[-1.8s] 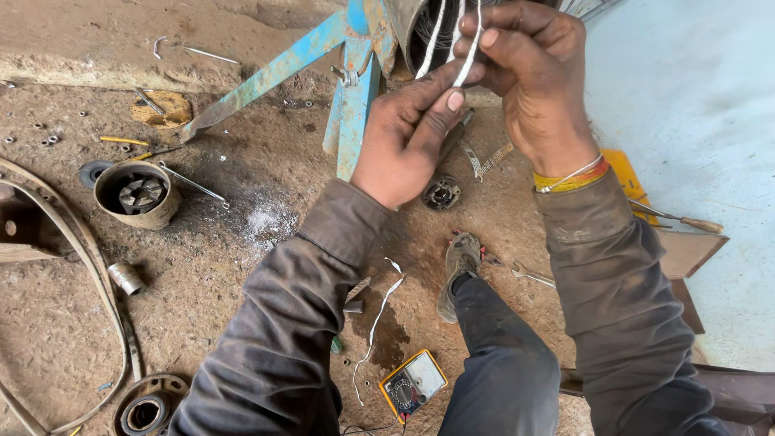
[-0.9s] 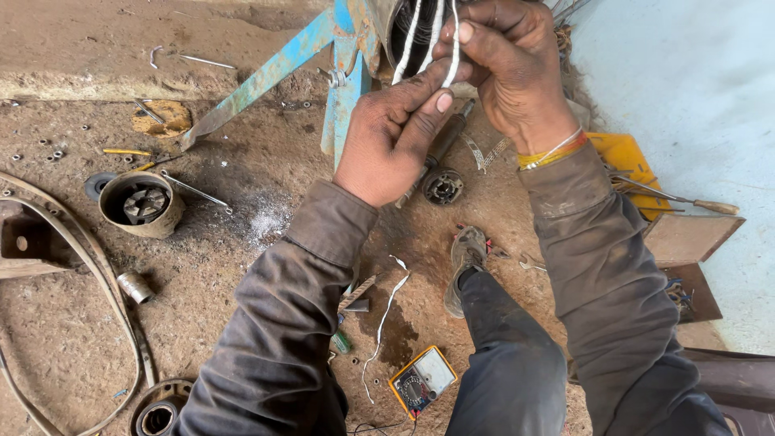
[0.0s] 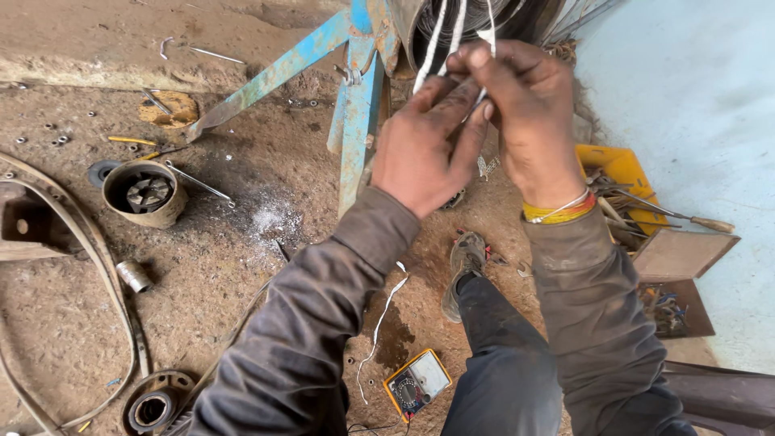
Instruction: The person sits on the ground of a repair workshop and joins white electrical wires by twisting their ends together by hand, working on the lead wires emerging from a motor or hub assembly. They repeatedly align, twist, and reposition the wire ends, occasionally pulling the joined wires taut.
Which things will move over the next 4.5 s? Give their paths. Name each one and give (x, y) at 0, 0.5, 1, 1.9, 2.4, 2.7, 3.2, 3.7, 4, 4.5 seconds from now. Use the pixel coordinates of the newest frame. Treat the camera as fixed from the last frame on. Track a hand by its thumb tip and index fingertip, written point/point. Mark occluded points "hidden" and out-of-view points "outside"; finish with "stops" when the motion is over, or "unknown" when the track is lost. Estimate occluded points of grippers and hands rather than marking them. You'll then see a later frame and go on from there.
bunch of white-wrapped lead wires: (458, 42) (525, 70) (513, 26) (509, 72) (513, 77) (511, 75) (520, 73) (506, 74) (501, 67) (501, 79)
white insulating tape strip: (486, 36) (529, 22) hidden hidden (517, 47) (514, 49) hidden hidden hidden (496, 69)
left hand: (480, 115)/(478, 77) (540, 30)/(521, 51) (519, 55)/(503, 59) (528, 120)/(507, 91) (507, 70)/(513, 19) (514, 70)/(517, 39) (511, 85)/(525, 52) (471, 70)/(492, 34) (484, 88)/(491, 38) (500, 80)/(479, 21)
right hand: (483, 53)/(472, 54) (553, 57)/(524, 70) (500, 93)/(486, 104) (551, 43)/(535, 34) (531, 50)/(506, 59) (524, 48)/(508, 66) (491, 74)/(527, 35) (526, 54)/(507, 68) (508, 62)/(496, 76) (529, 69)/(510, 48)

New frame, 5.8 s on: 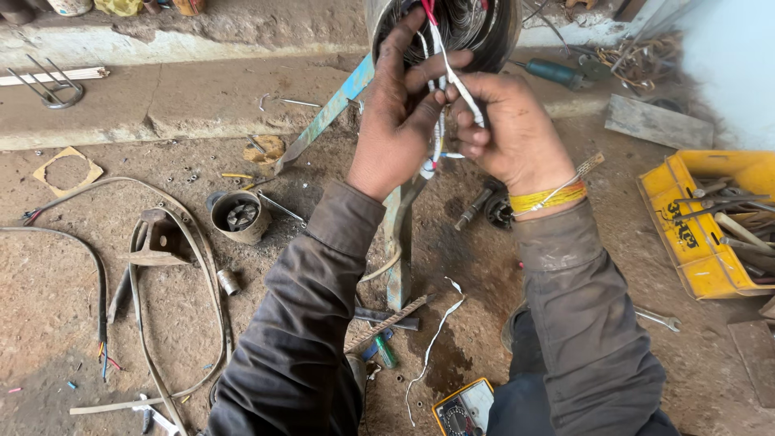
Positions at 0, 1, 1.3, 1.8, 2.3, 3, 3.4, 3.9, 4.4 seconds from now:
bunch of white-wrapped lead wires: (451, 80) (447, 81) (454, 79) (443, 83) (439, 54) (450, 91) (445, 92) (440, 88) (433, 76)
white insulating tape strip: hidden (442, 79) (438, 68) (436, 83) hidden hidden (435, 85) (430, 76) (420, 78)
left hand: (438, 94)/(412, 11) (427, 87)/(443, 96) (433, 80)/(442, 64) (429, 88)/(434, 109) (439, 73)/(428, 109) (420, 97)/(457, 49) (420, 104)/(414, 111) (408, 79)/(426, 73) (392, 76)/(413, 77)
right hand: (461, 80)/(452, 97) (459, 95)/(447, 104) (471, 93)/(455, 108) (468, 100)/(450, 114) (439, 112)/(441, 65) (462, 72)/(450, 97) (463, 73)/(448, 102) (459, 80)/(461, 69) (460, 82)/(470, 77)

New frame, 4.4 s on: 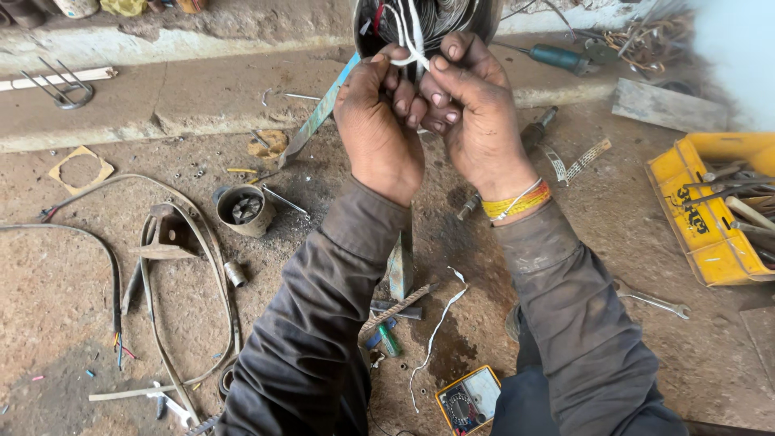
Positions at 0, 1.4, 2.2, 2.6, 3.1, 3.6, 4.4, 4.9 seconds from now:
bunch of white-wrapped lead wires: (415, 58) (434, 76) (426, 66) (416, 73) (435, 85) (438, 89) (400, 77) (420, 88)
white insulating tape strip: (403, 61) hidden (434, 73) (453, 68) (474, 64) hidden hidden (488, 60)
left hand: (375, 60)/(396, 60) (418, 99)/(422, 12) (430, 85)/(438, 104) (440, 116)/(424, 132) (411, 99)/(398, 36) (418, 122)/(410, 47) (398, 117)/(389, 122) (398, 103)/(383, 44)
right hand: (441, 63)/(452, 58) (447, 61)/(437, 76) (453, 79)/(444, 42) (427, 91)/(426, 74) (447, 74)/(443, 93) (452, 84)/(438, 114) (410, 107)/(406, 101) (445, 74)/(429, 104)

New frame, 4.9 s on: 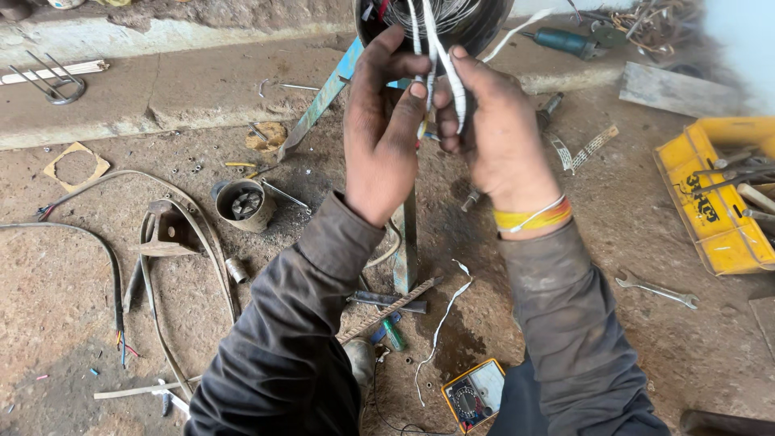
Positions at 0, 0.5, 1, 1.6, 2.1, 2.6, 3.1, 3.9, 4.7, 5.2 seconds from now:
bunch of white-wrapped lead wires: (438, 67) (445, 65) (436, 59) (429, 71) (424, 50) (443, 48) (443, 61) (442, 52) (451, 36) (436, 49)
white insulating tape strip: (513, 34) (475, 52) (436, 69) (411, 81) (479, 65) (557, 47) (445, 78) (570, 55) (449, 61) (450, 101)
left hand: (417, 83)/(400, 16) (443, 77)/(443, 15) (432, 78)/(426, 103) (393, 94)/(384, 121) (448, 106)/(455, 120) (433, 89)/(414, 36) (447, 99)/(455, 78) (468, 128)/(473, 118) (456, 79)/(454, 50) (481, 141)/(452, 169)
right hand: (465, 51)/(447, 85) (458, 53)/(441, 96) (460, 72)/(446, 97) (491, 65)/(468, 106) (425, 110)/(428, 96) (475, 46)/(462, 86) (469, 65)/(459, 59) (480, 55)/(457, 92) (484, 70)/(475, 32) (443, 88)/(453, 54)

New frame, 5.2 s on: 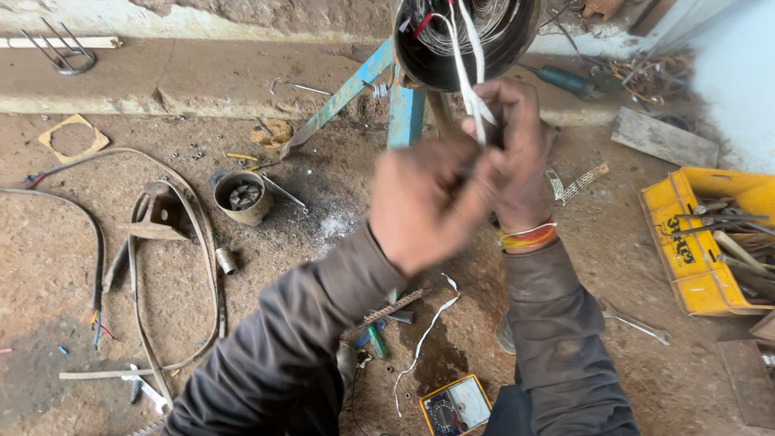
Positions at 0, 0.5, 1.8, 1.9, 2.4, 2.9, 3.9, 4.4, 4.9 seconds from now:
bunch of white-wrapped lead wires: (470, 79) (474, 73) (458, 84) (457, 84) (449, 102) (462, 88) (455, 90) (455, 91) (462, 93)
white insulating tape strip: (480, 127) hidden (457, 121) (454, 113) (450, 134) (586, 94) (456, 113) (465, 162) (511, 239)
left hand: (504, 166)/(473, 187) (447, 120)/(444, 48) (457, 158)/(438, 170) (446, 146)/(442, 160) (434, 150)/(448, 178) (426, 103)/(438, 76) (447, 121)/(446, 127) (471, 192)/(443, 213) (510, 290)/(487, 278)
right hand: (470, 113)/(481, 84) (501, 93)/(490, 107) (473, 112)/(480, 91) (470, 112)/(474, 88) (449, 126)/(461, 111) (495, 96)/(475, 110) (510, 85)/(473, 95) (472, 99)/(451, 102) (489, 134)/(490, 128)

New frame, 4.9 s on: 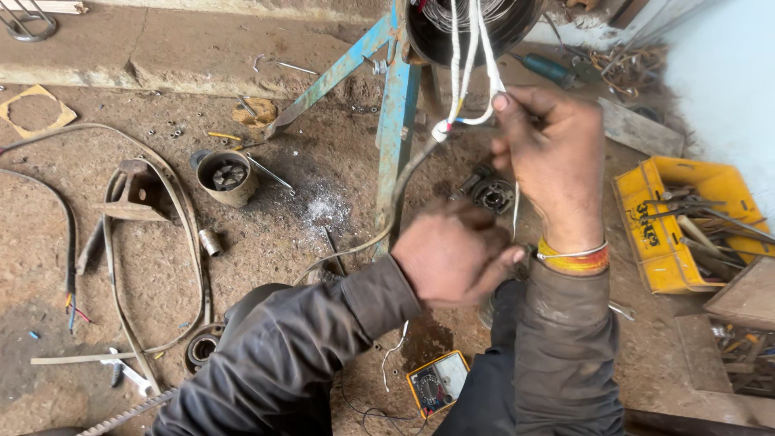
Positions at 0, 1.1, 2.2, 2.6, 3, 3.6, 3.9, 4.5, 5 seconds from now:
bunch of white-wrapped lead wires: (472, 65) (452, 51) (458, 71) (472, 54) (455, 61) (452, 71) (460, 60) (463, 61) (466, 61)
white insulating tape strip: (516, 208) (450, 131) (502, 193) (494, 167) (466, 154) (446, 126) (493, 175) (514, 120) (536, 61)
left hand: (515, 256)/(491, 246) (459, 114)/(460, 81) (487, 223)/(476, 202) (462, 101)/(477, 69) (452, 101)/(454, 74) (449, 146)/(431, 187) (600, 421)/(591, 357) (449, 112)/(461, 60) (459, 125)/(456, 111)
right hand: (497, 106)/(497, 101) (465, 51)/(459, 54) (477, 106)/(471, 97) (495, 97)/(491, 91) (463, 100)/(471, 80) (408, 125)/(416, 120) (505, 96)/(479, 111) (475, 81)/(455, 92) (501, 68)/(469, 101)

